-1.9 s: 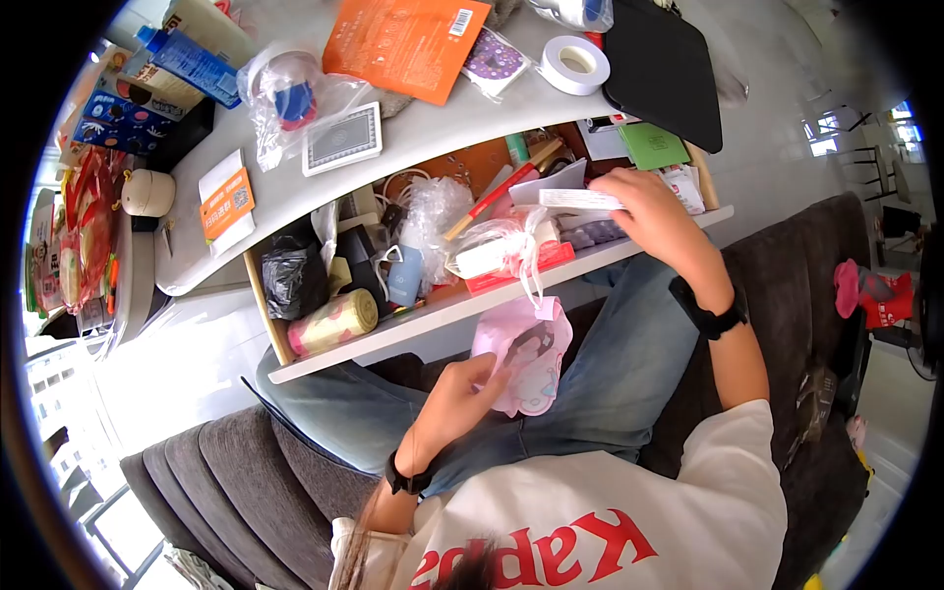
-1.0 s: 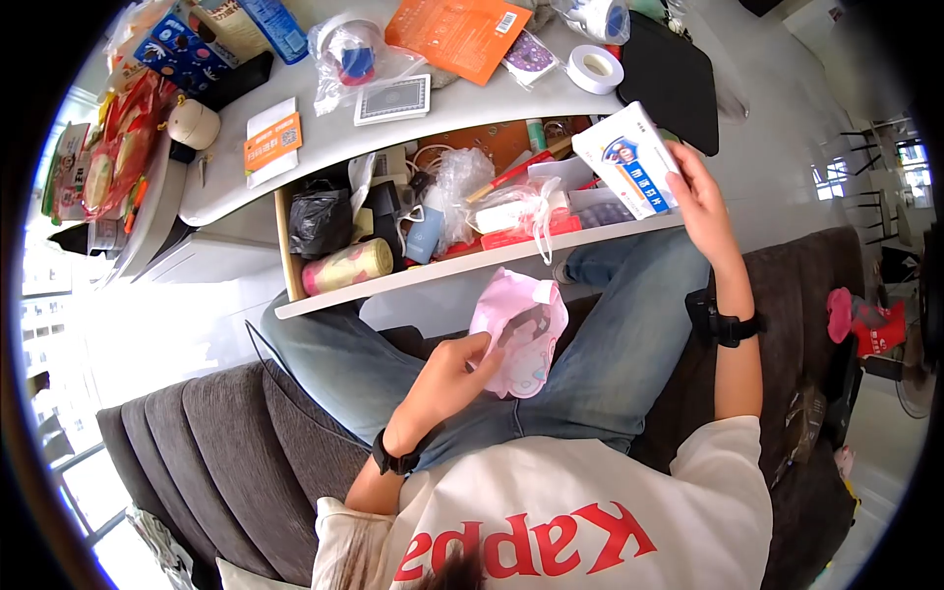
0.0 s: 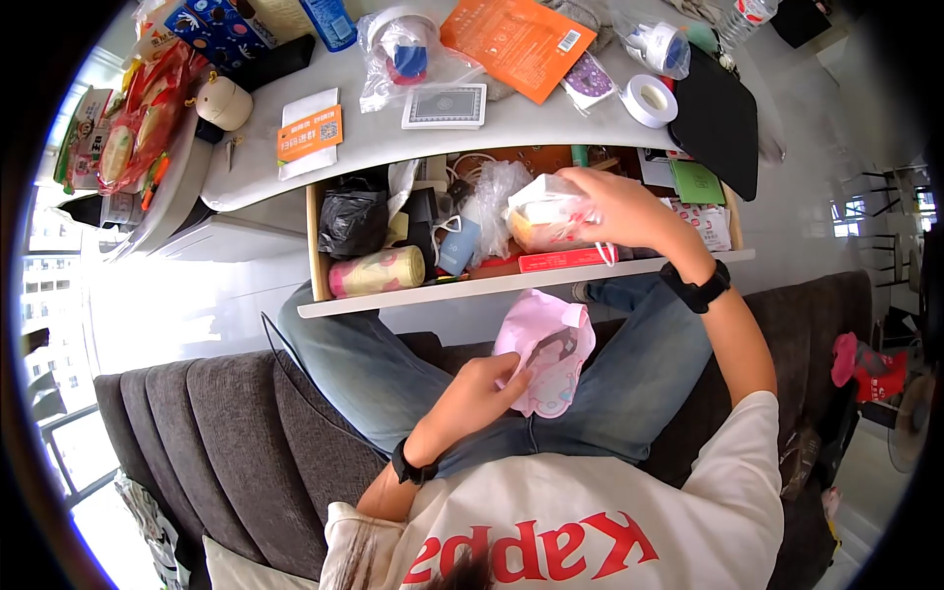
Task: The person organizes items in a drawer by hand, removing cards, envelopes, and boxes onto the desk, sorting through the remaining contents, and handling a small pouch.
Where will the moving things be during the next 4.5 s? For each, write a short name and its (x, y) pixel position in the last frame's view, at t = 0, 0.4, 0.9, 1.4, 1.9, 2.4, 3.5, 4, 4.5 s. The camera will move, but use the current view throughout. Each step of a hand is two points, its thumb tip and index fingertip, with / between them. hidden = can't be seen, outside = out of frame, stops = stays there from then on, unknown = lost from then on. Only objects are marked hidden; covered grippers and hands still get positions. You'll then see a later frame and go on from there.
pink cartoon pouch: (546, 351) (557, 358) (560, 358) (576, 353) (566, 341) (575, 347) (526, 329) (521, 333) (518, 336)
white and blue medicine box: (549, 186) (610, 169) (676, 153) (728, 144) stops
yellow and white box in drawstring bag: (552, 217) (619, 177) (822, 179) (725, 100) stops
clear bubble wrap: (493, 204) (493, 204) (493, 204) (493, 204) (493, 204) (492, 229) (551, 233) (540, 243) (555, 225)
left hand: (525, 375)/(519, 377) (539, 381)/(529, 381) (537, 382)/(533, 378) (549, 373)/(546, 369) (534, 362)/(532, 359) (544, 354)/(536, 354) (508, 342)/(491, 346) (503, 345)/(488, 349) (497, 349)/(490, 351)
right hand: (584, 228)/(565, 170) (667, 188)/(666, 137) (844, 205)/(835, 188) (761, 109)/(745, 111) (769, 160)/(770, 149) (495, 202)/(492, 194) (602, 239)/(582, 219) (594, 248)/(587, 244) (529, 237)/(509, 193)

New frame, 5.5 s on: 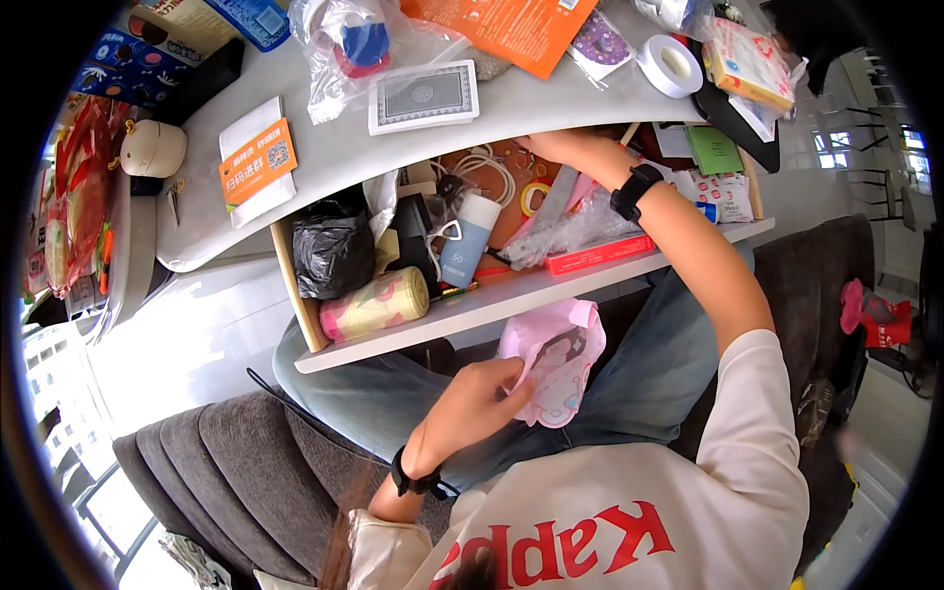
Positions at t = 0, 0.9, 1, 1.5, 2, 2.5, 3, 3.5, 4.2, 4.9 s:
pink cartoon pouch: (555, 360) (551, 360) (551, 359) (552, 356) (551, 353) (553, 352) (560, 353) (560, 352) (557, 355) (577, 364)
left hand: (532, 383)/(526, 380) (530, 383)/(525, 379) (531, 382)/(525, 379) (530, 378)/(524, 376) (533, 376)/(524, 374) (537, 374)/(526, 375) (547, 376)/(528, 382) (546, 375)/(530, 380) (543, 380)/(532, 379) (560, 394)/(554, 388)
right hand: (516, 131)/(514, 117) (536, 154)/(534, 150) (548, 162)/(546, 159) (544, 167)/(544, 163) (537, 168)/(540, 161) (540, 132)/(548, 139) (535, 115)/(553, 137) (494, 144)/(502, 138) (503, 142)/(488, 126) (517, 169)/(512, 174)

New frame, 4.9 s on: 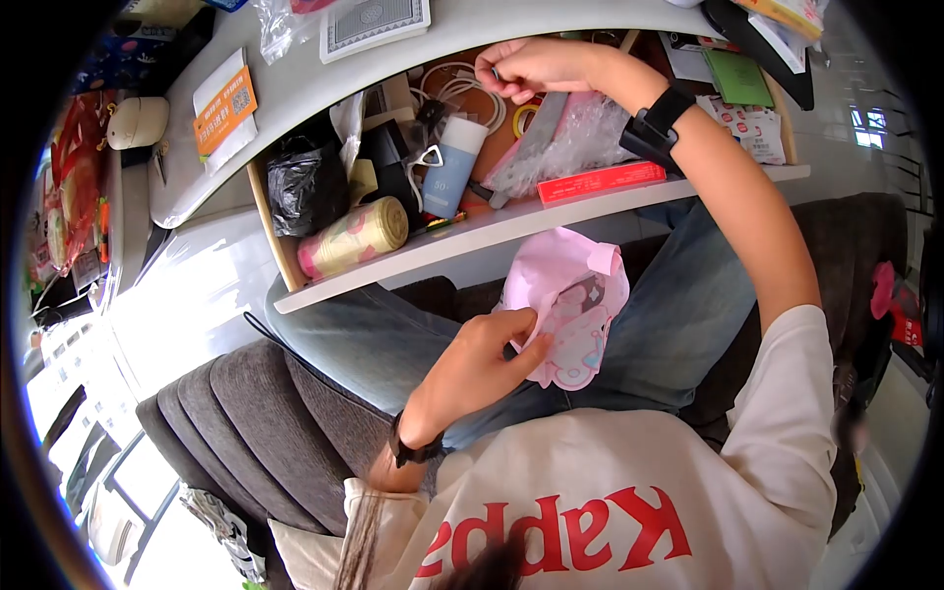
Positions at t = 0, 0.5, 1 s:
pink cartoon pouch: (568, 307) (552, 301) (547, 291)
left hand: (545, 341)/(541, 334) (530, 332)/(516, 337) (519, 339)/(521, 341)
right hand: (500, 86)/(494, 91) (460, 107)/(502, 117) (563, 344)/(559, 331)

